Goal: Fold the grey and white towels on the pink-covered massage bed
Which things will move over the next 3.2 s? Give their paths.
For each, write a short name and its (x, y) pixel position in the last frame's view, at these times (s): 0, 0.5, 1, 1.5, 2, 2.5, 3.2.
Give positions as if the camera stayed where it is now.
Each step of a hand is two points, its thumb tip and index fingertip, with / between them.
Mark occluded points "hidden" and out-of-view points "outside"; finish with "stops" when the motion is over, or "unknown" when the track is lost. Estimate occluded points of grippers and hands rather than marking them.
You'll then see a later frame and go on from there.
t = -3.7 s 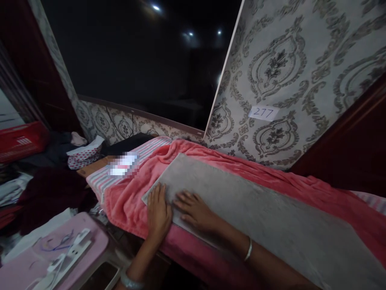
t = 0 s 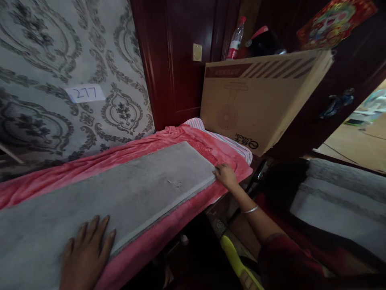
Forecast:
right hand: (215, 171)/(215, 169) (215, 172)/(215, 168) (217, 170)/(216, 169) (219, 171)/(218, 171) (202, 177)/(203, 167) (185, 168)/(187, 159) (178, 154)/(181, 148)

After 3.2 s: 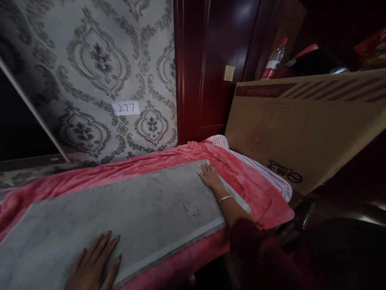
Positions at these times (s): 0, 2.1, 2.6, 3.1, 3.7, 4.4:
grey towel: (133, 219) (148, 228) (142, 231) (156, 227) (163, 217) (165, 210)
left hand: (115, 258)/(118, 239) outside outside (108, 223)/(109, 219) (135, 247)/(145, 226) (132, 244)/(144, 223)

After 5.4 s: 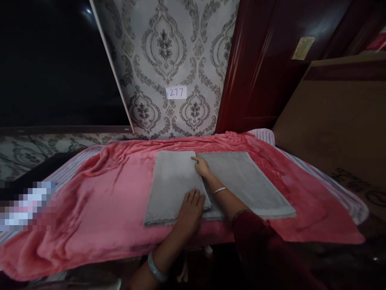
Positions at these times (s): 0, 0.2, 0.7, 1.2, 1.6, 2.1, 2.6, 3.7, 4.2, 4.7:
left hand: (196, 208)/(204, 196) (197, 210)/(206, 199) (197, 213)/(206, 201) (201, 216)/(209, 204) (201, 218)/(202, 199) (201, 227)/(206, 204) (189, 232)/(192, 207) (179, 237)/(181, 207) (181, 237)/(182, 209) (153, 209)/(151, 206)
right hand: (197, 164)/(191, 157) (198, 164)/(192, 157) (198, 165)/(192, 159) (197, 164)/(194, 157) (185, 164)/(186, 156) (183, 166)/(186, 158) (172, 183)/(166, 173) (158, 184)/(152, 175) (163, 164)/(162, 157) (165, 161)/(158, 159)

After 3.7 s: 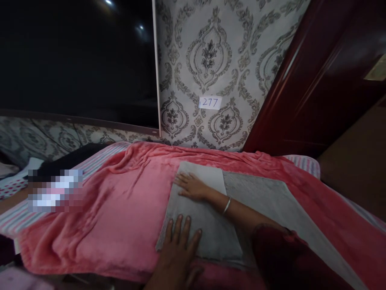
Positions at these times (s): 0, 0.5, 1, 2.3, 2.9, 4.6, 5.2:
grey towel: (235, 211) (235, 211) (234, 213) (192, 206) (193, 200) (169, 204) (170, 203)
left hand: (193, 267)/(200, 231) (194, 267)/(200, 233) (170, 225)/(167, 220) (123, 217)/(118, 222) (156, 204)/(155, 187) (156, 190)/(161, 188) (156, 180)/(156, 181)
right hand: (177, 195)/(172, 182) (184, 172)/(183, 164) (187, 170)/(179, 166) (155, 174)/(154, 170) (253, 207)/(251, 191) unknown

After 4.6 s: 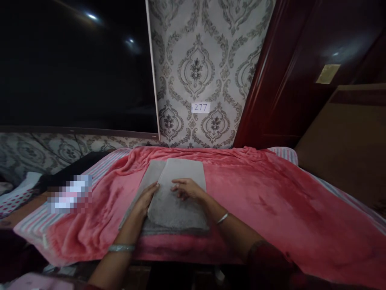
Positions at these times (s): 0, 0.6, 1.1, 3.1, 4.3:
left hand: (162, 184)/(165, 183) (160, 178)/(160, 179) (155, 188)/(151, 189) (150, 176)/(143, 174) (147, 216)/(142, 221)

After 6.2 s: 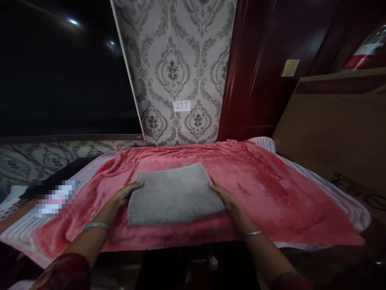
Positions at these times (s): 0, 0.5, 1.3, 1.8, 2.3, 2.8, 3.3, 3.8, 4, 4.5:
grey towel: (175, 194) (184, 183) (181, 194) stops
left hand: (146, 185)/(145, 180) (155, 170)/(155, 169) (151, 190)/(150, 185) (168, 170)/(168, 162) (174, 173)/(171, 167) (174, 173)/(172, 167) (169, 170)/(169, 166) (159, 193)/(162, 183) stops
right hand: (208, 186)/(204, 177) (216, 184)/(216, 174) (215, 189)/(213, 181) (212, 170)/(212, 171) (210, 171)/(210, 167) (186, 180)/(191, 171) (199, 179)/(204, 170) (165, 196)/(165, 184) (171, 201)/(175, 187) (208, 190)/(211, 180)

